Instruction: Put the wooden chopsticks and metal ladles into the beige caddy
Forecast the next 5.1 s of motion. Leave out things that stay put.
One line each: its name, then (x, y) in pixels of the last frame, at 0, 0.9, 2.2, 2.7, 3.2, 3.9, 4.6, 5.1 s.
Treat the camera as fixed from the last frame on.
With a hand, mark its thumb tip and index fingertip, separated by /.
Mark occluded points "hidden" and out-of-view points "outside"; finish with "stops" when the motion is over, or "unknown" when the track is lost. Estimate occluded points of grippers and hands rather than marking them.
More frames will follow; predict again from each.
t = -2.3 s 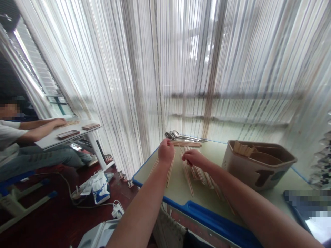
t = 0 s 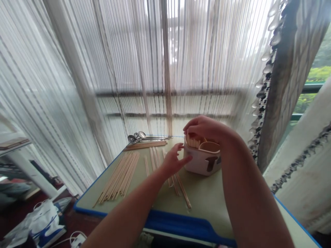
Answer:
wooden chopstick: (146, 169) (146, 169) (141, 179) (142, 179) (156, 155) (206, 145) (218, 167) (217, 165)
left hand: (191, 157)/(185, 145) (184, 151)/(176, 139) (105, 168)/(108, 165) (107, 168)/(110, 168) (112, 170)/(115, 163) (194, 182)/(195, 178) (183, 175)/(185, 175) (180, 172)/(182, 172)
right hand: (186, 130)/(183, 133) (185, 132)/(183, 134) (135, 186)/(143, 187) (139, 185)/(147, 180) (152, 165)/(153, 170) (201, 171)/(197, 170) (229, 165)/(219, 167) (231, 165)/(224, 165)

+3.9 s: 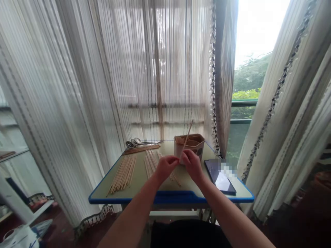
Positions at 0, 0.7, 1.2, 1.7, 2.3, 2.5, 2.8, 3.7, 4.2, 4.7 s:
wooden chopstick: (186, 140) (194, 153) (193, 152) (206, 134) (185, 139) hidden hidden hidden hidden hidden
left hand: (180, 161)/(181, 161) (173, 161)/(175, 162) (171, 159)/(172, 160) (172, 162)/(174, 156) (173, 162)/(174, 158) (173, 163)/(174, 158) (174, 163)/(176, 160) (147, 167)/(147, 169) (146, 172)/(145, 173) (152, 169)/(152, 171)
right hand: (183, 154)/(181, 154) (198, 149)/(194, 152) (199, 149)/(196, 151) (212, 131)/(208, 134) (186, 138)/(183, 136) (185, 139)/(184, 133) (185, 142)/(181, 135) (166, 162)/(162, 161) (167, 161)/(164, 160) (165, 161)/(161, 155)

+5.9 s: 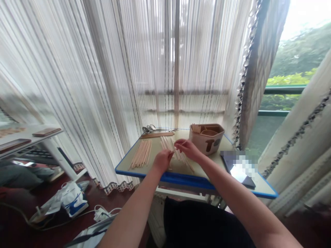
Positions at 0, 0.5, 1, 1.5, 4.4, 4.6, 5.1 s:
wooden chopstick: (175, 150) (230, 119) (203, 127) hidden hidden hidden hidden
wooden chopstick: hidden hidden hidden hidden (180, 133) (198, 125) (215, 113)
left hand: (173, 153)/(172, 158) (171, 152)/(168, 146) (170, 151)/(168, 148) (170, 152)/(169, 149) (137, 143)/(142, 149) (144, 139)/(147, 144) (183, 135)/(183, 134)
right hand: (176, 145)/(175, 146) (247, 109)/(232, 116) (198, 122)/(201, 131) (197, 126)/(196, 123) (180, 140)/(181, 144) (197, 136)/(196, 139) (208, 125)/(206, 127)

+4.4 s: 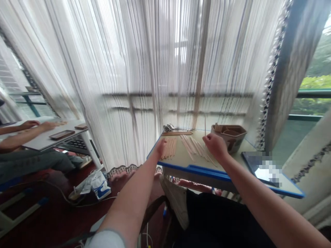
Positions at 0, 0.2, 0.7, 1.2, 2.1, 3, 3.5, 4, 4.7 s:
wooden chopstick: (205, 131) (225, 124) (241, 114) (232, 118) (222, 129) hidden hidden hidden hidden
wooden chopstick: hidden hidden hidden hidden hidden hidden (179, 147) (178, 146) (215, 138)
left hand: (164, 138)/(167, 143) (171, 135)/(172, 139) (206, 134)/(205, 132) (208, 137)/(207, 135) (209, 138)/(206, 135) (164, 142)/(163, 141) (163, 141)/(164, 144) (163, 141)/(163, 145) (168, 141)/(167, 140)
right hand: (206, 137)/(206, 141) (224, 134)/(222, 137) (233, 125)/(231, 127) (226, 130)/(224, 131) (223, 131)/(221, 130) (187, 151)/(185, 150) (180, 155)/(181, 155) (179, 155)/(181, 154) (222, 144)/(226, 149)

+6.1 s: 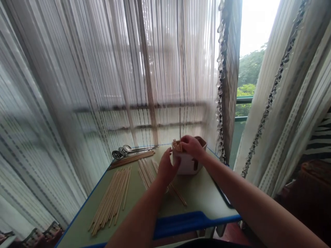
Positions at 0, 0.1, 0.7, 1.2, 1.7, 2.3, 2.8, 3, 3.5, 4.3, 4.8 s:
wooden chopstick: (180, 127) (177, 130) (176, 139) (188, 140) (178, 143) hidden hidden hidden hidden hidden hidden
wooden chopstick: hidden hidden hidden hidden hidden hidden hidden hidden (123, 185) (132, 185) (133, 182)
left hand: (179, 159)/(172, 147) (178, 159)/(172, 148) (178, 159)/(173, 149) (178, 159)/(172, 149) (178, 159)/(172, 149) (179, 159)/(171, 148) (176, 161)/(168, 151) (148, 164)/(145, 158) (100, 185)/(99, 178) (104, 185)/(105, 181) (105, 187)/(106, 187)
right hand: (182, 143)/(181, 142) (181, 145)/(180, 144) (180, 147)/(180, 150) (176, 141)/(179, 145) (177, 139)/(177, 138) (177, 140)/(176, 139) (181, 154)/(180, 147) (172, 165)/(171, 161) (118, 200)/(122, 199) (137, 197)/(134, 196) (138, 193)/(135, 186)

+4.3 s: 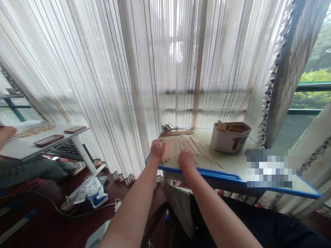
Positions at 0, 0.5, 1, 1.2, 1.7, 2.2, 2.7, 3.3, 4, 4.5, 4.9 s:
wooden chopstick: (180, 146) (182, 144) (240, 114) (243, 114) (225, 121) (234, 125) hidden hidden hidden hidden hidden
wooden chopstick: hidden hidden hidden hidden (176, 149) (176, 149) (176, 149) (176, 149) (180, 143) (177, 147) (179, 147)
left hand: (164, 141)/(163, 141) (164, 143)/(163, 144) (200, 137)/(197, 132) (217, 134)/(210, 125) (217, 139)/(214, 130) (218, 141)/(216, 130) (195, 136)/(195, 132) (164, 140)/(163, 139) (165, 142)/(166, 142) stops
right hand: (184, 153)/(182, 154) (186, 151)/(182, 147) (233, 126)/(231, 125) (235, 124)/(232, 123) (229, 128)/(225, 128) (227, 131)/(225, 127) (228, 135)/(230, 129) (191, 150)/(189, 148) (178, 154)/(179, 154) (180, 155)/(180, 154) (185, 153)/(183, 154)

